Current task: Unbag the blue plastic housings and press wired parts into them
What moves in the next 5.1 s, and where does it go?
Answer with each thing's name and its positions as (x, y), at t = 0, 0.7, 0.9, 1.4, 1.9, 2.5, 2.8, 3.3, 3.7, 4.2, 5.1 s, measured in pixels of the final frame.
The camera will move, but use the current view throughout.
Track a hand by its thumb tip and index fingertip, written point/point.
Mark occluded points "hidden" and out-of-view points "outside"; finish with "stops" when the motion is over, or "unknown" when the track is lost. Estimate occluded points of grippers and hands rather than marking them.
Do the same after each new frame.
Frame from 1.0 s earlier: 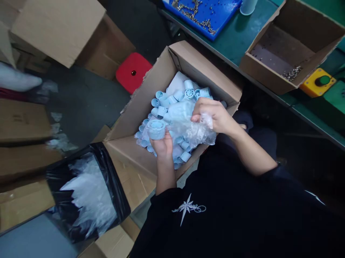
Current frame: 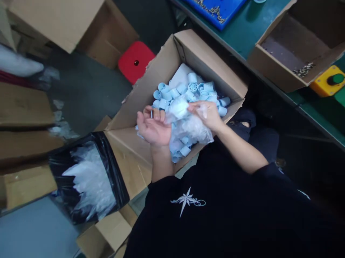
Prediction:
crumpled clear plastic bags: (193, 129) (193, 142) (190, 124) (194, 141) (206, 125) (217, 132) (202, 141) (203, 132) (206, 128) (202, 127) (185, 146)
light blue plastic housing: (179, 109) (173, 130) (169, 128) (168, 127) hidden hidden hidden hidden hidden hidden hidden
light blue plastic housing: hidden hidden hidden hidden hidden (155, 133) (180, 122) (188, 112) hidden hidden hidden
left hand: (136, 112)/(151, 108) (174, 132)/(172, 128) (169, 130)/(168, 128) (173, 128)/(171, 125) (155, 136)/(153, 129) (151, 133)/(153, 128) (179, 123)/(172, 118) (185, 118)/(177, 114) (160, 121)/(155, 112) (163, 129)/(161, 126) (167, 129)/(166, 126)
right hand: (187, 109)/(186, 108) (177, 133)/(179, 126) (184, 115)/(187, 115) (180, 133)/(174, 120) (195, 110)/(202, 111) (215, 118)/(218, 117) (189, 125)/(188, 121) (191, 118)/(190, 110) (196, 118)/(201, 113) (193, 115)/(197, 114) (182, 135)/(182, 125)

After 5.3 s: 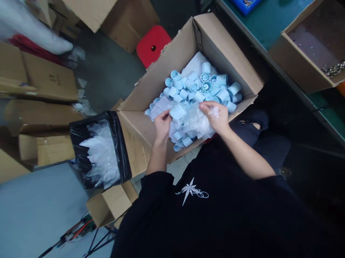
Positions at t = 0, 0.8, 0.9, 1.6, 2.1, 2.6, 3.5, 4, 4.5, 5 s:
crumpled clear plastic bags: (195, 123) (198, 122) (200, 119) (205, 122) (194, 136) (206, 119) (206, 141) (194, 134) (189, 111) (194, 120)
light blue plastic housing: (178, 113) (186, 103) (191, 99) hidden hidden hidden hidden hidden hidden hidden
light blue plastic housing: hidden hidden hidden hidden (183, 123) (198, 97) hidden hidden hidden hidden
light blue plastic housing: hidden hidden hidden hidden hidden hidden (200, 121) (175, 118) hidden hidden
left hand: (176, 113)/(174, 110) (172, 113)/(169, 108) (175, 118)/(173, 116) (172, 137)/(174, 136) (181, 114)/(176, 121) (180, 132)/(176, 133) (196, 122)/(195, 124) (172, 113)/(178, 112) (171, 119)/(168, 112) (182, 110)/(184, 109)
right hand: (194, 109)/(193, 105) (191, 106)/(193, 105) (195, 104)/(199, 106) (207, 109)/(208, 111) (190, 120)/(189, 112) (195, 108)/(199, 111) (203, 131)/(202, 122) (172, 122)/(177, 112) (187, 98)/(194, 100) (186, 111)/(189, 109)

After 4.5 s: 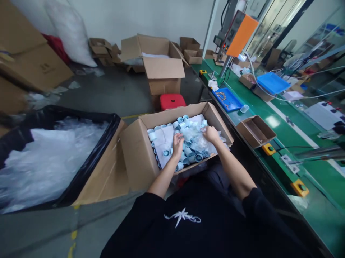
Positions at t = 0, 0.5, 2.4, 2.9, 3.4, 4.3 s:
crumpled clear plastic bags: (198, 138) (198, 145) (201, 146) hidden hidden hidden
left hand: (182, 140)/(179, 136) (195, 136)/(194, 136) unknown
right hand: (202, 130)/(203, 134) (197, 137)/(197, 138) (200, 148)/(198, 145) (173, 184)/(169, 172) (235, 187)/(231, 185) (241, 187)/(236, 186)

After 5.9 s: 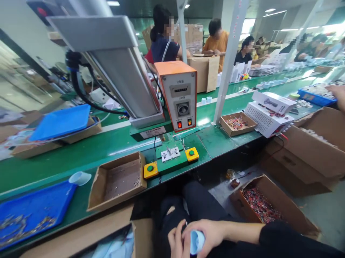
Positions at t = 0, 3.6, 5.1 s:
light blue plastic housing: (196, 242) (197, 229) (186, 216)
small wired part: hidden (174, 225) (177, 237)
right hand: outside/(182, 240) (190, 215)/(187, 229) (184, 223)/(178, 212)

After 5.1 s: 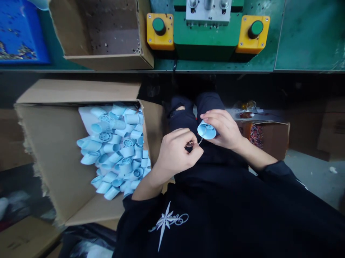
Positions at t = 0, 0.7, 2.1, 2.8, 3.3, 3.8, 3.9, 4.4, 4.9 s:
light blue plastic housing: (207, 130) (205, 130) (202, 108) outside outside stops
small wired part: (192, 144) (200, 133) hidden outside outside outside outside outside hidden
left hand: (194, 144)/(193, 151) (201, 137)/(206, 128) (215, 107)/(205, 80) (137, 43)/(147, 47) (137, 50)/(146, 53) (145, 53)/(147, 47) (144, 53)/(147, 48) (160, 23)/(161, 35) outside
right hand: (202, 134)/(201, 123) (199, 136)/(197, 124) (200, 114)/(197, 103) outside (228, 8)/outside outside outside (250, 43)/(249, 39) (246, 48)/(251, 36)

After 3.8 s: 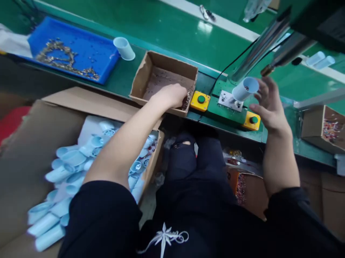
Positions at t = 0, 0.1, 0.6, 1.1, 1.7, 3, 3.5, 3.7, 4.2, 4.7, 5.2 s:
light blue plastic housing: (245, 90) (245, 90) (245, 90) (245, 90) (245, 90) (248, 84) hidden hidden hidden hidden (322, 94)
light blue plastic housing: hidden hidden hidden hidden hidden hidden hidden hidden (164, 171) (207, 193) (218, 173)
left hand: (180, 106)/(181, 102) (179, 105)/(181, 102) (203, 103)/(198, 105) (248, 89)/(240, 85) (252, 91)/(246, 91) (133, 137)/(134, 136) (138, 129)/(134, 127) (140, 127)/(136, 124) (162, 170)/(163, 173) (197, 182)/(200, 171) (203, 173)/(206, 170)
right hand: (245, 106)/(259, 74) (243, 110)/(257, 78) (249, 127)/(248, 124) (246, 128)/(249, 122) (247, 129)/(249, 124) (234, 92)/(251, 63) unknown

